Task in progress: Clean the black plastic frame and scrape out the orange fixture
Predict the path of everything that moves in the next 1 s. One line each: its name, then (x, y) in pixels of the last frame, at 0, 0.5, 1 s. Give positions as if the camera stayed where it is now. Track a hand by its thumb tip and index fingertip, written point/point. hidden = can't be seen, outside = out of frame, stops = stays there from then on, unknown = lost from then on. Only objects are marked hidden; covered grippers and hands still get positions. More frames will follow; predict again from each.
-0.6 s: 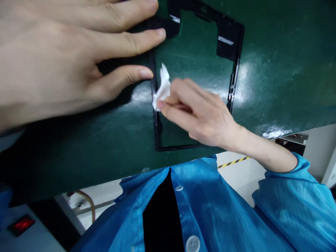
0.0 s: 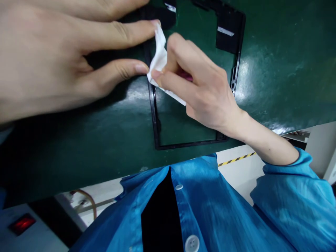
white cleaning cloth: (159, 57) (159, 67) (157, 63)
pink scraper tool: (186, 76) (184, 88) (181, 79)
left hand: (98, 92)/(121, 59) (106, 71)/(135, 35) (126, 103)/(141, 80)
right hand: (157, 78)/(174, 96) (160, 84)/(181, 102) (161, 81)/(167, 99)

